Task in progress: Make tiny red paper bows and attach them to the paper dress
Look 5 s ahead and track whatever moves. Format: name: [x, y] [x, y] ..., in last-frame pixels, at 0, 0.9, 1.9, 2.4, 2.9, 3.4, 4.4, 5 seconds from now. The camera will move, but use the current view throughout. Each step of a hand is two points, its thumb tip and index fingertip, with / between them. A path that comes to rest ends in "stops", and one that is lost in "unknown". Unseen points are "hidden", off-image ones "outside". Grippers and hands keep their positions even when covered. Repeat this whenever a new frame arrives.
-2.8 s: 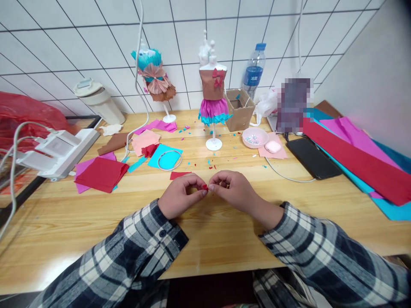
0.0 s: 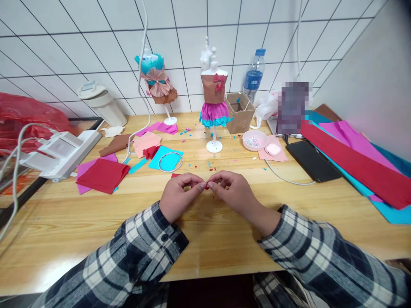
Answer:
left hand: [207, 184]/[205, 188] [209, 184]/[206, 186] [206, 187]/[205, 189] [206, 186]/[205, 189] [206, 186]/[204, 190] [207, 187]/[206, 189] [209, 187]/[207, 185] [197, 187]/[203, 187]

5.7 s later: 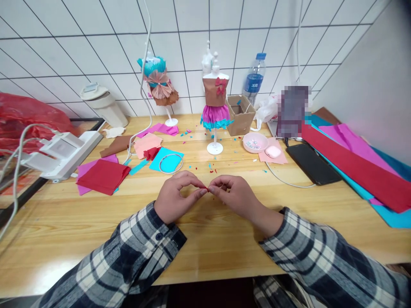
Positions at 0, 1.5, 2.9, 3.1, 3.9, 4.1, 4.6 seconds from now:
thin white tape roll: [171, 163] [171, 161] [202, 176] [195, 178] [195, 179] [194, 182] [194, 185]
left hand: [207, 189]/[204, 188] [170, 170]/[169, 170] [204, 191]/[207, 186] [202, 192]/[207, 187] [205, 191]/[210, 183] [203, 190]/[206, 186] [202, 191]/[203, 193]
right hand: [210, 188]/[210, 192] [219, 185]/[213, 189] [213, 185]/[210, 180] [211, 187]/[206, 171] [211, 184]/[216, 184] [211, 184]/[214, 185] [210, 188]/[208, 187]

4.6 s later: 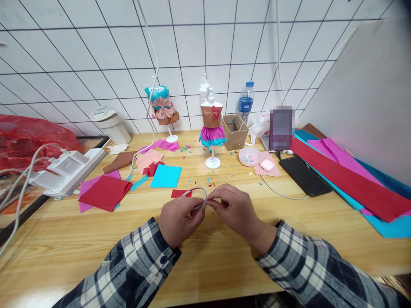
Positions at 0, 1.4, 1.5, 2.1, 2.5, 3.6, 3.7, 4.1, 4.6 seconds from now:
thin white tape roll: [194, 199] [165, 183] stops
left hand: [202, 205]/[202, 208] [199, 197]/[200, 203] [206, 203]/[205, 206] [205, 204]/[204, 209] [204, 200]/[206, 203] [205, 207]/[207, 210] [206, 210]/[210, 211] [205, 210]/[211, 211] [202, 209]/[206, 211]
right hand: [209, 202]/[207, 201] [211, 200]/[211, 204] [211, 201]/[210, 205] [209, 200]/[207, 198] [210, 204]/[204, 201] [210, 203]/[211, 204] [209, 203]/[211, 203] [227, 177]/[234, 177] [244, 122]/[236, 118]

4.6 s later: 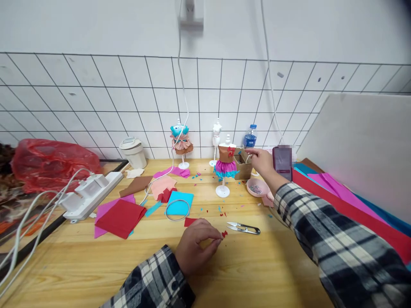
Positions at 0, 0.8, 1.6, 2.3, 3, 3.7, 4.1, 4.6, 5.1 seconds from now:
left hand: [219, 239]/[224, 241] [217, 233]/[222, 233] [220, 231]/[222, 234] [220, 231]/[222, 234] [221, 233]/[224, 235] [220, 230]/[223, 230] [221, 232]/[223, 233] [218, 227]/[219, 223] [214, 224]/[215, 213]
right hand: [252, 156]/[245, 151] [229, 220]/[221, 219] [225, 224]/[223, 222] [227, 222]/[225, 224] [227, 229]/[228, 233] [226, 225]/[222, 222] [227, 230]/[226, 229] [231, 223]/[227, 225] [231, 232]/[223, 201]

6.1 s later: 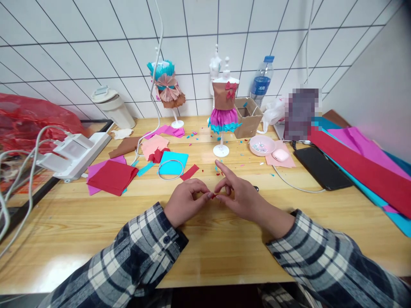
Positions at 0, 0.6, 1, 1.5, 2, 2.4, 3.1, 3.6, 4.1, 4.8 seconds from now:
right hand: [220, 196]/[216, 161] [217, 192]/[220, 164] [217, 192]/[219, 164] [218, 191]/[223, 160] [217, 191]/[217, 168] [217, 192]/[218, 167] [217, 193]/[217, 167] [219, 193]/[218, 166] [220, 192]/[219, 163] [218, 194]/[214, 174]

